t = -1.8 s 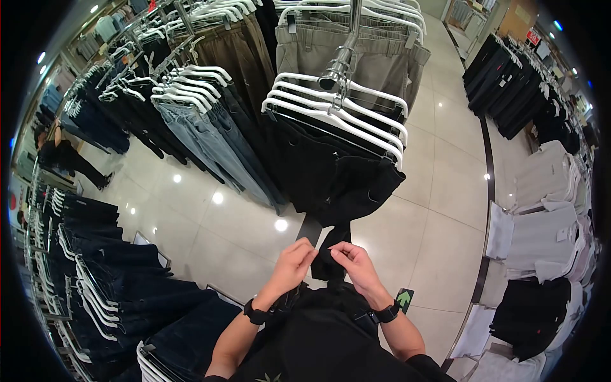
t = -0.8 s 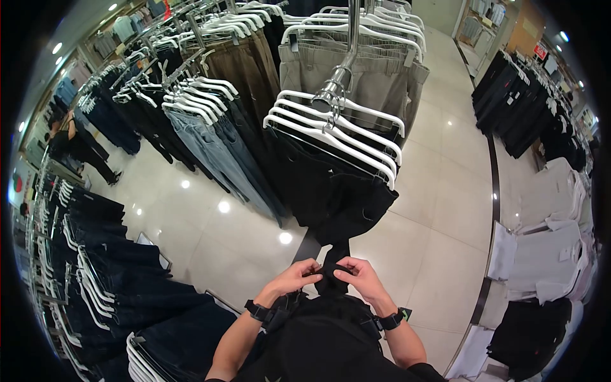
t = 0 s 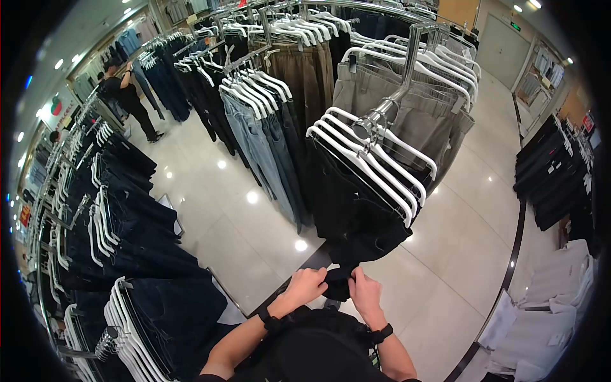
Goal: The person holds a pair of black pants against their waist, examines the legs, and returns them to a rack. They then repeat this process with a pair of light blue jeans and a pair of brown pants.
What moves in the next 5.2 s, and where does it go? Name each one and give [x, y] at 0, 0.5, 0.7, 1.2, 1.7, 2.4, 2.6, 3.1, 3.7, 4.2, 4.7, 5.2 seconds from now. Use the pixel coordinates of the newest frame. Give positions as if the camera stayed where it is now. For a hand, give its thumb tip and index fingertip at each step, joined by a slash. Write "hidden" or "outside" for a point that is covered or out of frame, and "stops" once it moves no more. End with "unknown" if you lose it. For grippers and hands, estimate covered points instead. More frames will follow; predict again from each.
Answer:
black pants: [355, 227] [356, 231] [364, 224] [362, 223] [362, 220] [362, 220] [361, 221] [357, 214] [342, 204] stops
light blue jeans: [258, 155] [258, 155] [258, 155] [258, 155] [258, 155] [258, 155] [258, 155] [258, 155] [258, 155] [258, 152] [266, 161] [239, 140]
left hand: [323, 282]/[317, 278] [319, 281]/[312, 277] [322, 280]/[317, 275] [320, 278]/[315, 269] [324, 283]/[316, 279] [286, 268]/[280, 264] [263, 251]/[259, 248] [240, 238]/[237, 237] [233, 216]/[230, 217] [227, 197]/[221, 201] [217, 174]/[214, 174] [209, 176]/[213, 173]
right hand: [351, 280]/[355, 276] [352, 286]/[355, 288] [345, 287]/[356, 292] [366, 287]/[370, 279] [363, 282]/[362, 276] [356, 288]/[358, 284] [350, 287]/[352, 285] [335, 280]/[337, 283] [291, 209]/[295, 205] [273, 174]/[284, 176] [275, 188]/[284, 191] [236, 156]/[239, 157]

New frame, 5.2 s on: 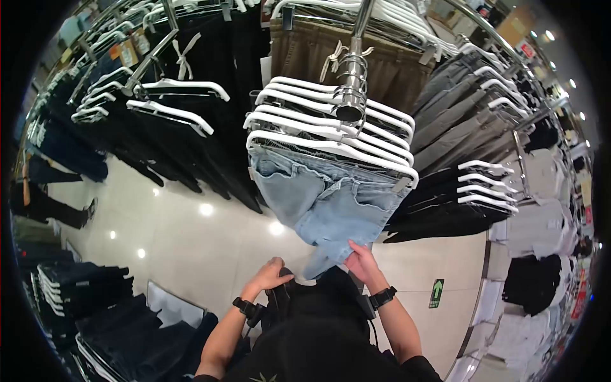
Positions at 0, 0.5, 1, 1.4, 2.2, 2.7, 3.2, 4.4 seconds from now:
light blue jeans: [327, 212] [327, 218] [337, 216] [364, 225] [372, 234] [381, 236] stops
left hand: [292, 277]/[282, 266] [304, 275]/[300, 261] [326, 252]/[327, 247] [354, 316]/[362, 276] [388, 291]/[384, 276] [375, 309]/[368, 309] [415, 318]/[412, 305] [395, 314]/[395, 311]
right hand: [351, 240]/[344, 236] [380, 235]/[365, 230] [360, 281]/[347, 268] [402, 269]/[390, 263] [412, 314]/[402, 307] [427, 291]/[418, 285] [418, 294]/[409, 287] [419, 302]/[419, 297]

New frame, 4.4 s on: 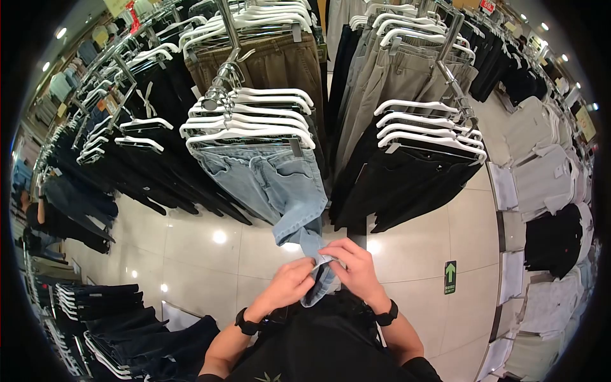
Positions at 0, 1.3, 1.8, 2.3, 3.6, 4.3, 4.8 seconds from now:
left hand: [309, 276]/[308, 272] [303, 258]/[304, 259] [293, 247]/[298, 239] [289, 249]/[309, 239] [285, 246]/[292, 241] [292, 259]/[293, 251] [291, 260]/[290, 250]
right hand: [333, 261]/[324, 251] [340, 245]/[328, 242] [342, 241]/[330, 240] [342, 240]/[330, 239] [351, 248]/[334, 239] [346, 255]/[331, 246] [333, 271]/[330, 255]

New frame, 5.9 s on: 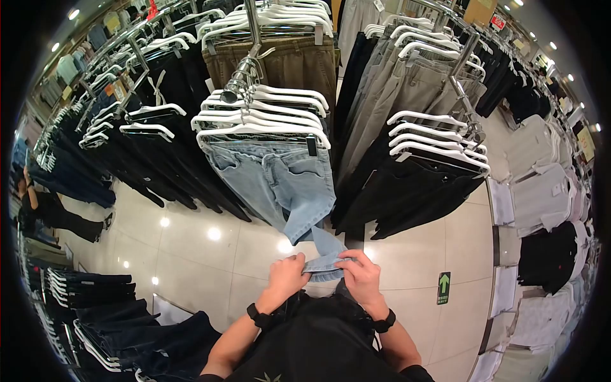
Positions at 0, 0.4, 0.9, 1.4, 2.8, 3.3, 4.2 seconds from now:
light blue jeans: [288, 196] [284, 198] [289, 192] [291, 190] [236, 199] [239, 198] [241, 190]
left hand: [307, 270]/[298, 265] [312, 279]/[303, 278] [281, 274]/[274, 272] [234, 268]/[229, 269] [225, 252]/[215, 242] [229, 241]/[234, 237] [217, 213]/[231, 213]
right hand: [348, 267]/[340, 266] [350, 257]/[343, 255] [348, 258]/[343, 259] [324, 241]/[329, 236] [245, 208]/[241, 213] [253, 210]/[251, 209] [296, 246]/[290, 241]

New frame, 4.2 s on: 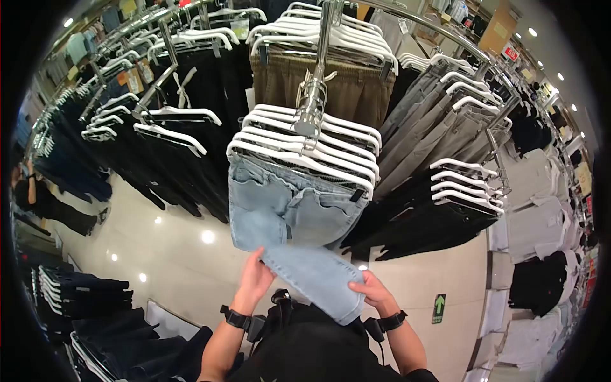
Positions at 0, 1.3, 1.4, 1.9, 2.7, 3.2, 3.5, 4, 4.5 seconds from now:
light blue jeans: [289, 224] [330, 239] [330, 239] [323, 241] [324, 239] [322, 237] [321, 235] [324, 236] [315, 233]
left hand: [261, 247]/[274, 246] [360, 297]/[351, 286] [358, 295]/[351, 288] [330, 283]/[327, 286] [336, 287]/[333, 285] [326, 283]/[329, 279] [323, 280]/[324, 271] [318, 287]/[321, 280] [324, 296]/[320, 293]
right hand: [348, 284]/[339, 278] [365, 294]/[353, 277] [363, 292]/[351, 278] [357, 291]/[353, 293] [360, 271]/[351, 274] [369, 261]/[362, 264] [368, 259]/[359, 263] [364, 283]/[362, 282] [355, 271]/[358, 265]

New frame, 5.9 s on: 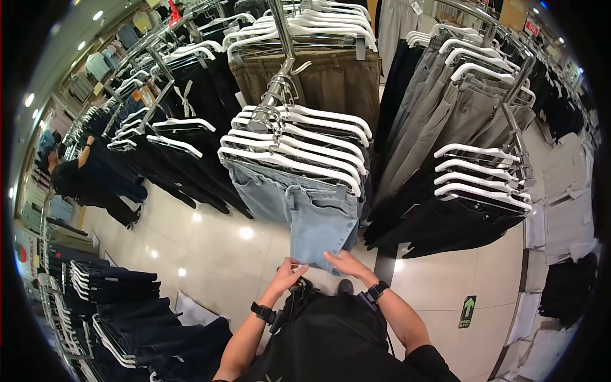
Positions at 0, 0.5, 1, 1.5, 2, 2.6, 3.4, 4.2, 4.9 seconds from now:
light blue jeans: [307, 218] [321, 225] [318, 222] [317, 225] [316, 226] [313, 217] [316, 224] [321, 219] [320, 214]
left hand: [306, 267]/[297, 264] [301, 260]/[295, 267] [307, 264]/[303, 261] [323, 263]/[309, 256] [339, 262]/[330, 263] [332, 258]/[324, 261] [335, 281]/[330, 275] [322, 268]/[328, 262] [320, 261]/[326, 256]
right hand: [324, 254]/[323, 255] [334, 253]/[326, 251] [329, 256]/[322, 249] [324, 264]/[321, 268] [326, 280]/[322, 275] [344, 278]/[349, 276] [332, 282]/[336, 280] [356, 271]/[363, 271] [395, 270]/[401, 271]

